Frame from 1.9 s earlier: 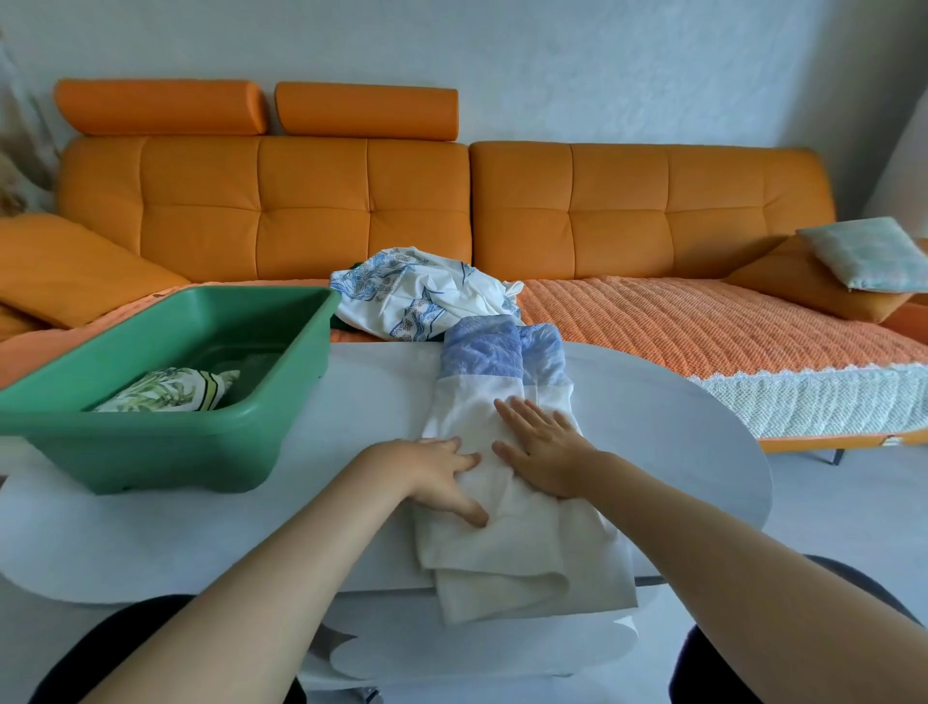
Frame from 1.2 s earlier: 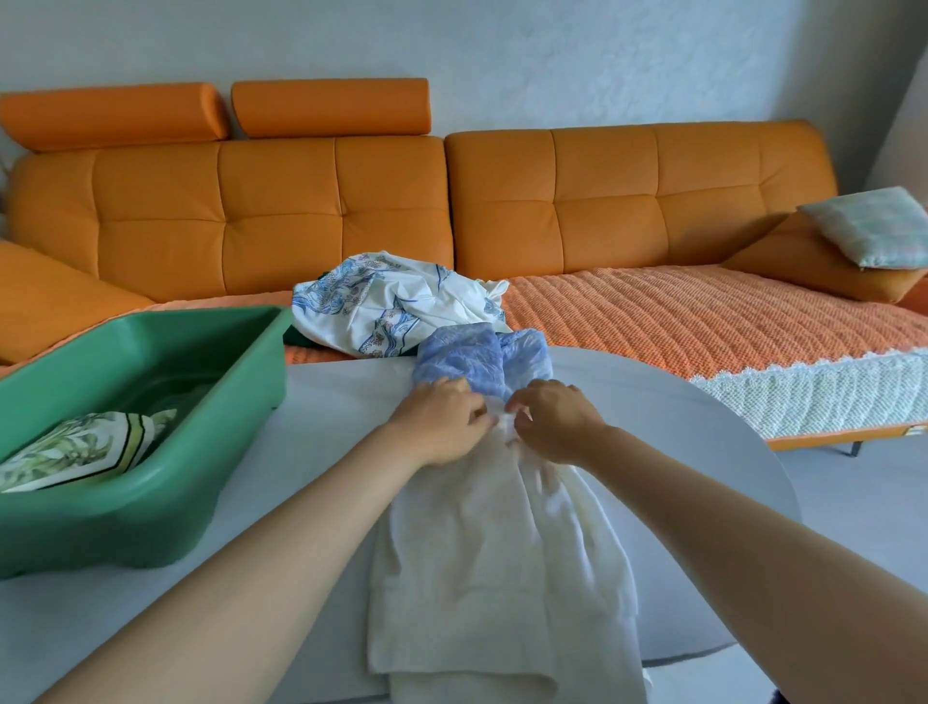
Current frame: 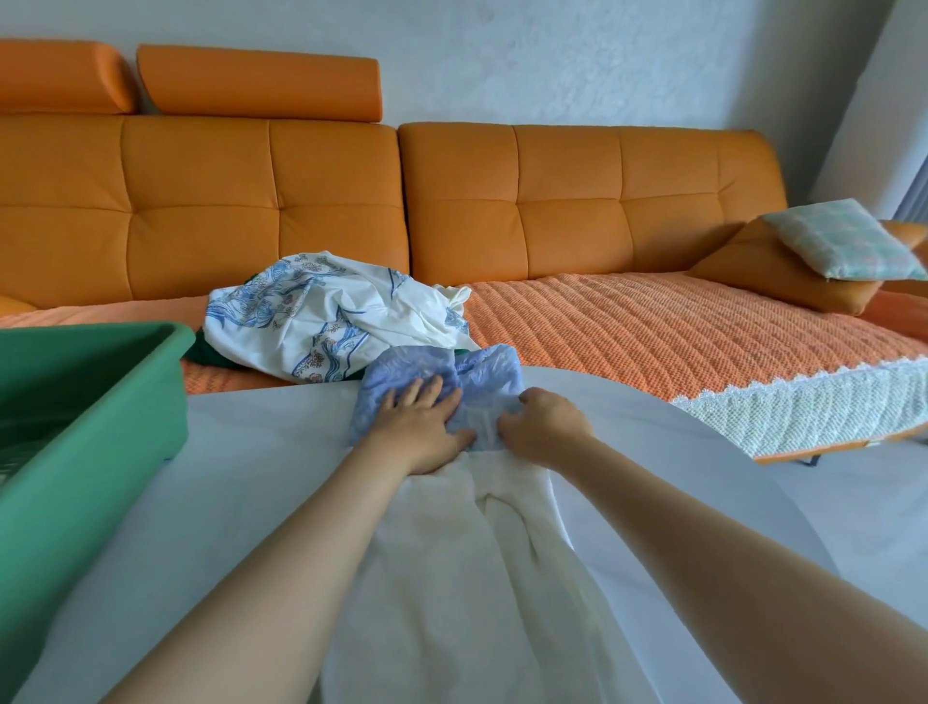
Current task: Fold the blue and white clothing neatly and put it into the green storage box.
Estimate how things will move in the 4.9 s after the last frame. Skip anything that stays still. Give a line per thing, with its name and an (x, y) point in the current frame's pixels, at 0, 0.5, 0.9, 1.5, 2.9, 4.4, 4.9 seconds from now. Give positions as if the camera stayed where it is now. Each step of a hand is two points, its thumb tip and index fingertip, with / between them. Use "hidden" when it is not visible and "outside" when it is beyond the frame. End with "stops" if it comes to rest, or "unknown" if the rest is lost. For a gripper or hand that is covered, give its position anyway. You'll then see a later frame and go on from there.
blue and white garment: (461, 501) (455, 501) (422, 501) (400, 503) (432, 579) (351, 642) (345, 574)
left hand: (472, 427)/(458, 382) (447, 391)/(456, 377) (353, 342)/(373, 354) (314, 379)/(307, 338) (469, 676)/(455, 548) (318, 512)/(312, 545) (288, 470)/(303, 472)
right hand: (512, 416)/(522, 410) (477, 398)/(481, 391) (408, 405)/(377, 378) (344, 422)/(352, 380) (484, 542)/(483, 519) outside/(348, 516) (345, 501)/(371, 417)

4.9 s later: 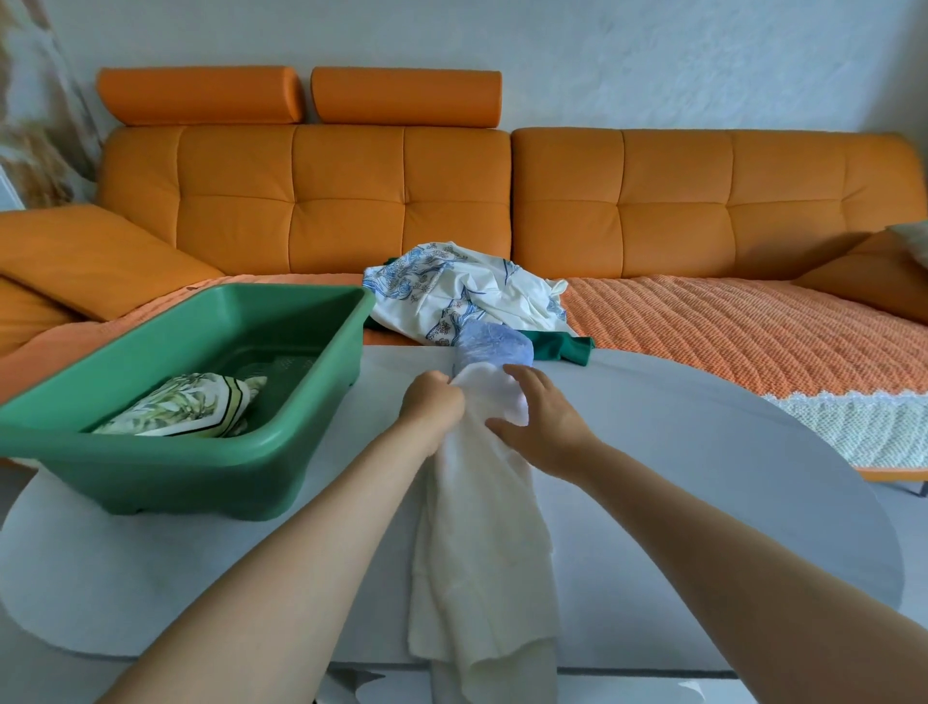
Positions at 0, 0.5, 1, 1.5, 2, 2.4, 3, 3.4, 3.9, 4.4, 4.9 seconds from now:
blue and white garment: (483, 472) (470, 469) (463, 477) (510, 467) (509, 475) (504, 472) (494, 475) (480, 481) (479, 452) (482, 441) (485, 438)
left hand: (447, 395)/(456, 398) (478, 411)/(478, 381) (471, 408)/(474, 370) (500, 431)/(486, 384) (493, 422)/(509, 389) (505, 439)/(496, 393) (501, 493)/(497, 434) (461, 529)/(474, 510) (478, 508)/(458, 432) (450, 452)/(480, 406) (486, 486)/(488, 462)
right hand: (489, 420)/(506, 366) (493, 415)/(489, 383) (481, 461)/(515, 476) (532, 448)/(555, 425) (538, 523)/(510, 439) (527, 591)/(498, 509) (584, 532)/(513, 494) (530, 597)/(496, 541) (499, 426)/(528, 451) (510, 452)/(511, 449) (523, 451)/(499, 445)

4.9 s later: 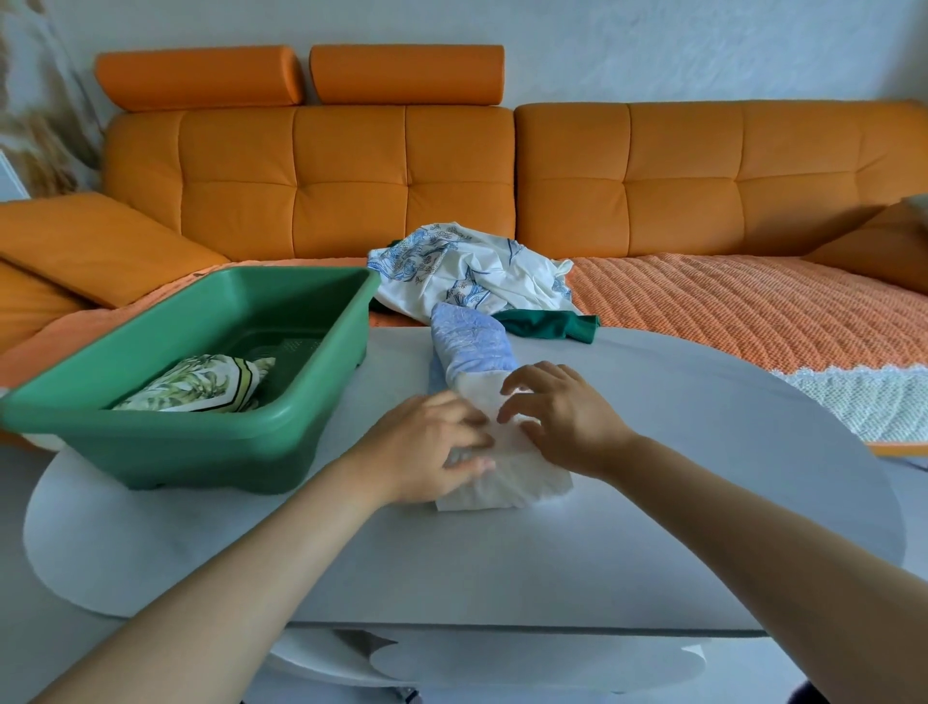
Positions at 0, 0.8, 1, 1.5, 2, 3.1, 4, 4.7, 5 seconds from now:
blue and white garment: (490, 412) (501, 405) (503, 398) (503, 393) (504, 392) (501, 403) (509, 418) (498, 412) (506, 407)
left hand: (491, 458)/(493, 436) (472, 411)/(455, 432) (481, 386)/(469, 373) (508, 469)/(507, 392) (474, 418)/(477, 406) (482, 439)/(482, 366) (490, 396)/(506, 365) (490, 379)/(497, 363) (504, 455)/(482, 379)
right hand: (528, 425)/(504, 419) (532, 396)/(553, 422) (533, 381)/(547, 407) (537, 390)/(523, 374) (529, 418)/(527, 397) (510, 437)/(507, 372) (521, 388)/(505, 345) (517, 396)/(501, 352) (519, 406)/(523, 373)

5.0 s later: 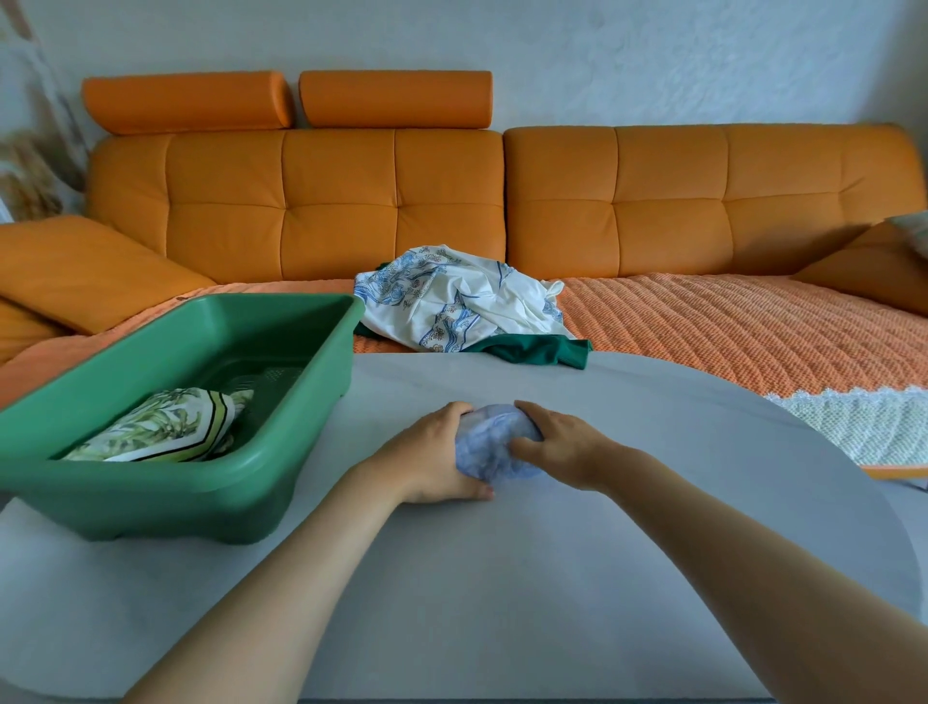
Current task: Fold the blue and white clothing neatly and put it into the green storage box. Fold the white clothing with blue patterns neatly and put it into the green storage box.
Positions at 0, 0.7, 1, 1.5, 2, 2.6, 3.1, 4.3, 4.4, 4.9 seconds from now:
blue and white garment: (496, 441) (473, 448) (476, 454) (468, 432) (306, 281) (185, 403) (236, 436) (234, 429) stops
left hand: (493, 495)/(470, 411) (390, 436)/(424, 401) (474, 486)/(474, 423) (439, 443)/(446, 408) (278, 322)/(295, 264) (179, 352)/(188, 337) (231, 430)/(235, 413) (305, 270)/(297, 281) (359, 258)/(350, 269) (452, 295)/(444, 277)
right hand: (509, 441)/(514, 404) (504, 478)/(477, 405) (480, 480)/(469, 419) (492, 448)/(468, 379) (322, 214)/(344, 259) (201, 368)/(215, 357) (251, 402)/(258, 375) (336, 282)/(344, 301) (404, 282)/(402, 290) (480, 318)/(475, 287)

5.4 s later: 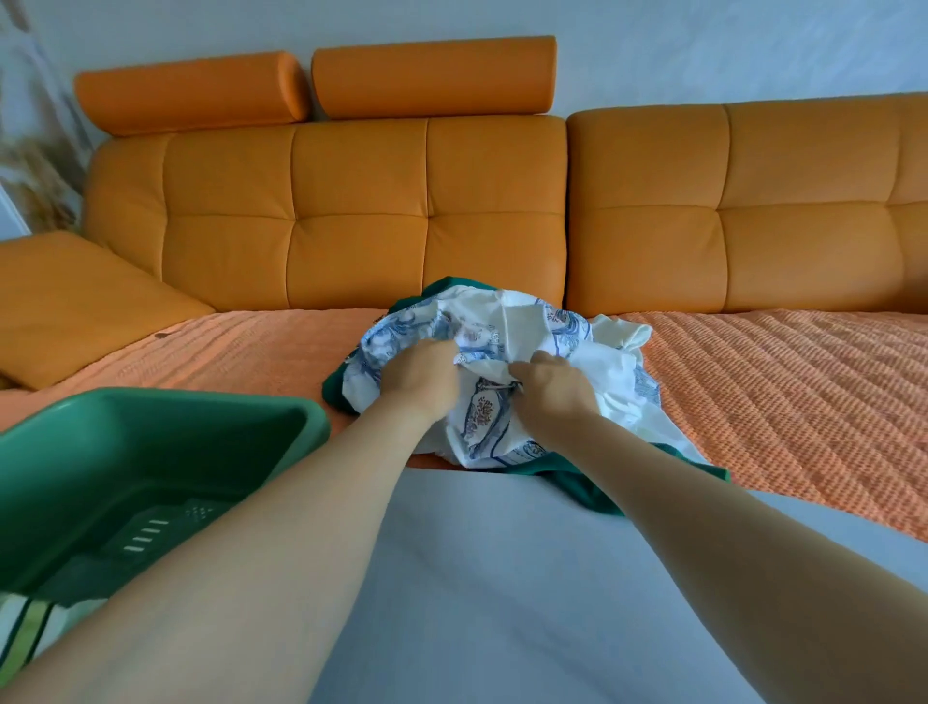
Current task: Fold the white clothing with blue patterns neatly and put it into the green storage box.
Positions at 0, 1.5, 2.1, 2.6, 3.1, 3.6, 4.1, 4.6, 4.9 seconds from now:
white garment with blue patterns: (493, 380) outside outside outside outside outside outside outside outside
left hand: (436, 364)/(444, 370) outside outside outside/(552, 671) outside outside/(623, 673) outside outside outside/(614, 664)
right hand: (527, 384)/(513, 372) (594, 683)/(596, 682) outside/(649, 689) outside outside outside/(787, 685) outside outside (712, 669)/(740, 584)

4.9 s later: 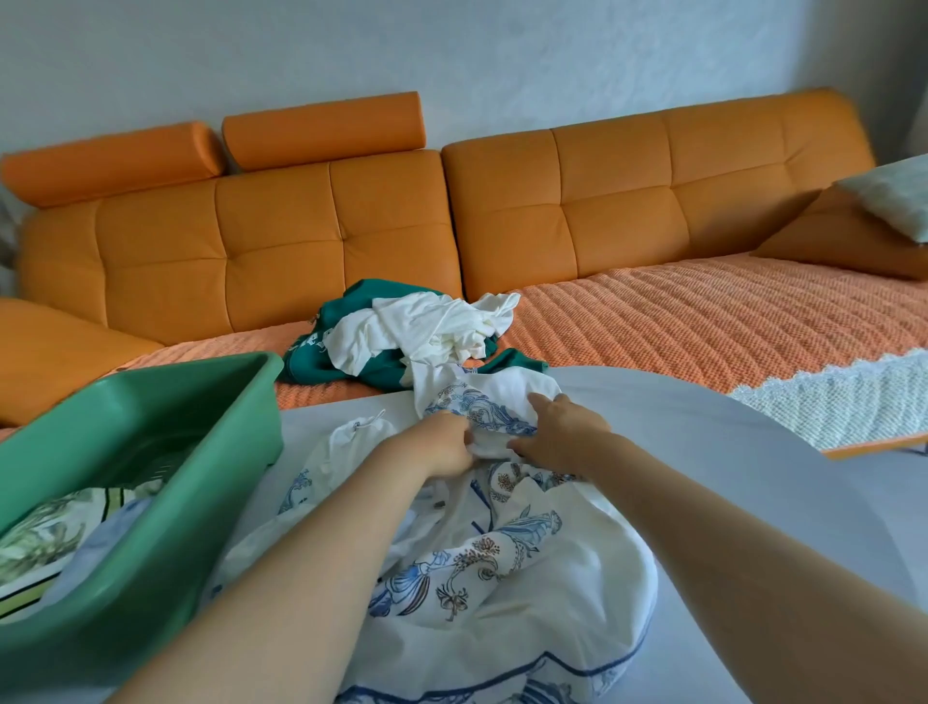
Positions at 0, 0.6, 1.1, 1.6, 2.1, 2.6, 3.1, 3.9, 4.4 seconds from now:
white garment with blue patterns: (464, 549) (441, 544) (449, 527) (423, 532) (409, 521) (396, 551) (368, 575) (403, 565) (429, 536)
left hand: (469, 458)/(465, 452) (351, 500)/(339, 500) (477, 449)/(459, 438) (404, 492)/(403, 490) (372, 430)/(405, 420) (341, 527)/(355, 491) (324, 636)/(326, 648) (410, 439)/(398, 474) (477, 614)/(466, 545)
right hand: (512, 440)/(534, 404) (581, 374)/(576, 376) (466, 438)/(504, 372) (511, 357)/(499, 354) (458, 411)/(443, 365) (332, 588)/(368, 523) (472, 571)/(448, 600) (451, 482)/(449, 485) (626, 430)/(622, 398)

